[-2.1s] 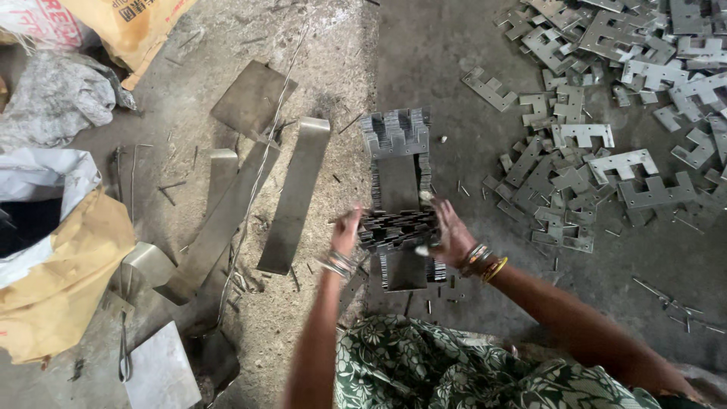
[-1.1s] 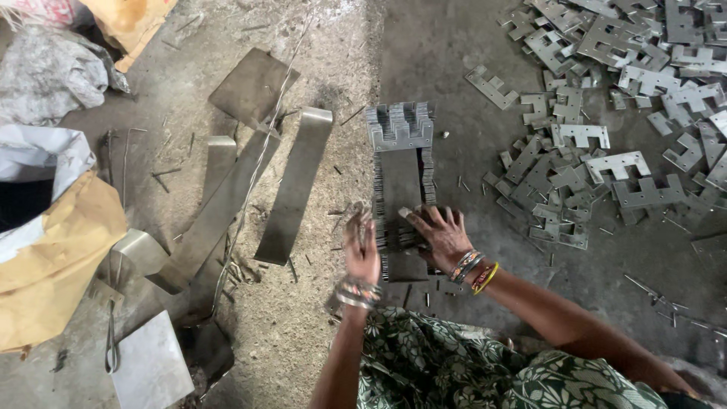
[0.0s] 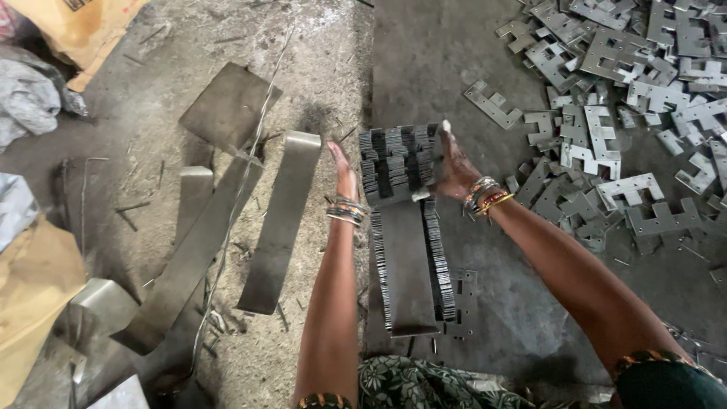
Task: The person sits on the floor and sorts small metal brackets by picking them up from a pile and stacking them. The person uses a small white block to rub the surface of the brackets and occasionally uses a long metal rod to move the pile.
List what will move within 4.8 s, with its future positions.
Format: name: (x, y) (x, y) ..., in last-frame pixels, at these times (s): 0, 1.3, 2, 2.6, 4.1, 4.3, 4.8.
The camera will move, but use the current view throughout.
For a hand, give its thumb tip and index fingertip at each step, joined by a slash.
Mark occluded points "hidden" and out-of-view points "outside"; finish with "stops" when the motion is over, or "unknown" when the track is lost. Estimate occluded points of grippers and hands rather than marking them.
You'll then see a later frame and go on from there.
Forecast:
bent metal wire rod: hidden outside (713, 295) outside outside outside outside
bunch of E-shaped metal plates: (399, 182) (409, 200) stops
pile of loose E-shaped metal plates: (625, 125) (625, 125) (648, 145) (631, 125) (667, 186) stops
left hand: (329, 135)/(336, 132) (555, 381)/(550, 366) (548, 360)/(543, 353) (542, 343)/(533, 331) (538, 370)/(527, 355) (537, 367)/(528, 353) (558, 384)/(547, 369)
right hand: (415, 200)/(441, 120) outside (664, 360)/(684, 332) outside outside outside outside

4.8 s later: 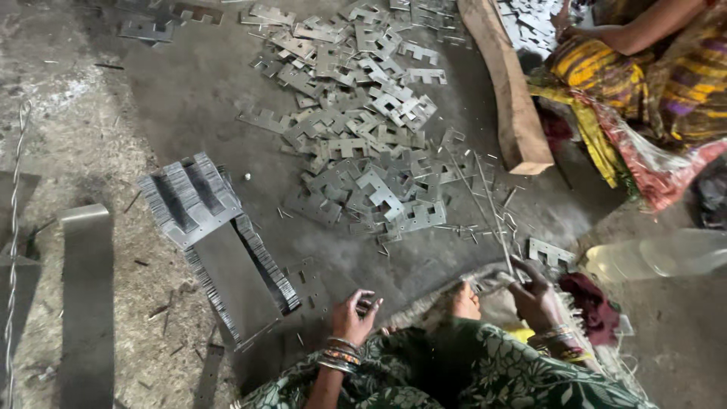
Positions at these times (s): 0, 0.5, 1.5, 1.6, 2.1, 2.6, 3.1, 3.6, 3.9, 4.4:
bent metal wire rod: (491, 216) (504, 282) (481, 210) stops
handful of E-shaped metal plates: hidden hidden hidden hidden hidden (396, 276) (392, 283) (358, 295) (320, 290) (343, 298)
left hand: (379, 301)/(370, 295) (383, 311)/(373, 305) (341, 316)/(337, 313) (339, 315)/(335, 314) (377, 288)/(382, 286) (362, 264)/(381, 258) (378, 263)/(394, 259) (349, 277)/(329, 264) (292, 298)/(305, 272) (311, 293)/(321, 284)
right hand: (507, 282)/(515, 260) (529, 338)/(529, 311) (546, 266)/(541, 238) (549, 268)/(541, 240) (503, 236)/(498, 222) (531, 274)/(535, 255) (466, 303)/(458, 284) (411, 265)/(389, 252) (347, 306)/(324, 300) (396, 244)/(383, 231)

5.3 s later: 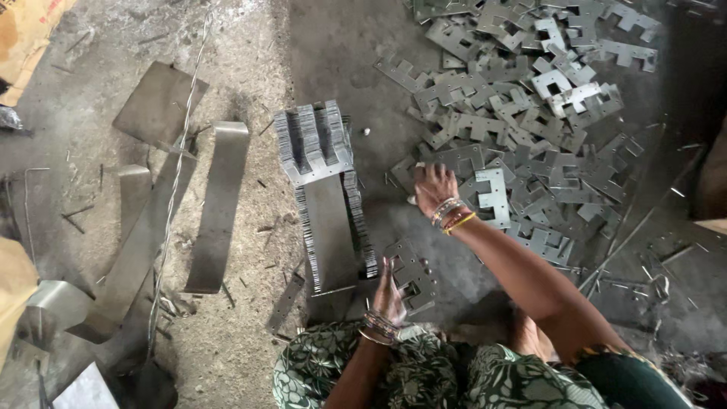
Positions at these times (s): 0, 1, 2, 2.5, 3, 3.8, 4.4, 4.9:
handful of E-shaped metal plates: (410, 278) (428, 278) (437, 282) (428, 279) (423, 273) (431, 275) (427, 270) (428, 278)
left hand: (386, 264)/(389, 263) (417, 270)/(428, 267) (442, 287)/(430, 257) (414, 269)/(414, 255) (417, 263)/(410, 263) (410, 260)/(419, 253) (424, 260)/(435, 258) (414, 267)/(426, 258)
right hand: (419, 191)/(421, 172) (440, 296)/(432, 281) (450, 317)/(456, 288) (468, 239)/(472, 213) (453, 187)/(440, 164) (477, 242)/(473, 221) (486, 220)/(474, 199) (461, 185)/(439, 175)

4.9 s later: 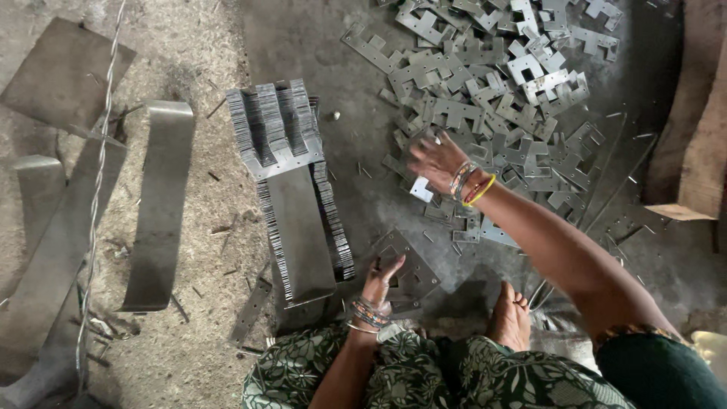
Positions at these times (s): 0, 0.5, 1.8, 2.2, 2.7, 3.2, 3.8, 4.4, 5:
right hand: (434, 175)/(412, 164) (466, 198)/(431, 177) (472, 203)/(451, 181) (464, 233)/(458, 215) (461, 172)/(450, 152) (456, 198)/(450, 178) (472, 188)/(490, 158) (465, 213)/(471, 175) (480, 221)/(480, 185)

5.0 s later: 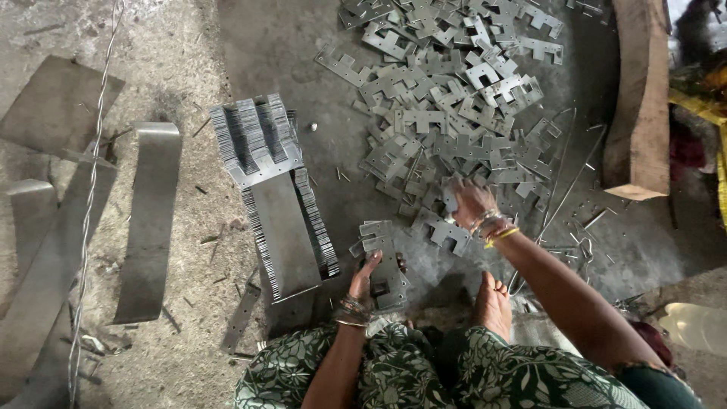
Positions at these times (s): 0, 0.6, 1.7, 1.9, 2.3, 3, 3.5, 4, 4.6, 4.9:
handful of E-shaped metal plates: (382, 265) (386, 264) (408, 254) (414, 255) (414, 252) (403, 261) (410, 261) (408, 261) (398, 261) (393, 257)
left hand: (371, 256)/(382, 247) (376, 249)/(384, 242) (386, 239)/(392, 232) (396, 238)/(414, 239) (394, 240)/(409, 242) (394, 254)/(397, 245) (383, 249)/(400, 248) (383, 254)/(392, 245) stops
right hand: (454, 211)/(451, 178) (447, 241)/(443, 207) (484, 234)/(475, 207) (487, 241)/(481, 214) (482, 221)/(463, 204) (474, 218)/(496, 192) (461, 224)/(467, 195) (468, 223)/(465, 198) (488, 252)/(473, 242) (447, 232)/(461, 205)

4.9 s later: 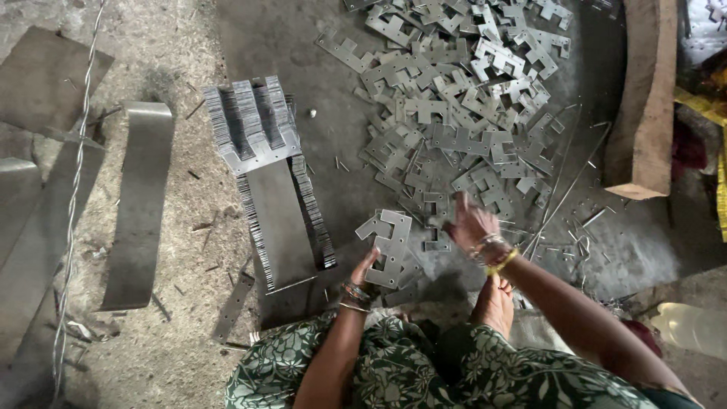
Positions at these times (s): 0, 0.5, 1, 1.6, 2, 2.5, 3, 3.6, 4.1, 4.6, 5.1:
handful of E-shaped metal plates: (390, 250) (390, 246) (396, 234) (314, 148) (268, 150) (270, 156) (272, 154) (270, 164) stops
left hand: (377, 242)/(390, 236) (374, 239)/(390, 239) (383, 242)/(395, 233) (291, 184)/(287, 160) (270, 168)/(211, 114) (255, 179)/(189, 132) (225, 176)/(208, 124) (488, 382)/(527, 367) outside outside (553, 342)/(567, 275)
right hand: (444, 226)/(459, 199) (444, 211)/(453, 182) (418, 236)/(414, 209) (298, 169)/(309, 116) (290, 160)/(295, 120) (282, 171)/(304, 109) (276, 167)/(287, 103) (445, 229)/(452, 204) (524, 277)/(528, 258) (581, 271)/(583, 255) (659, 224)/(656, 199)

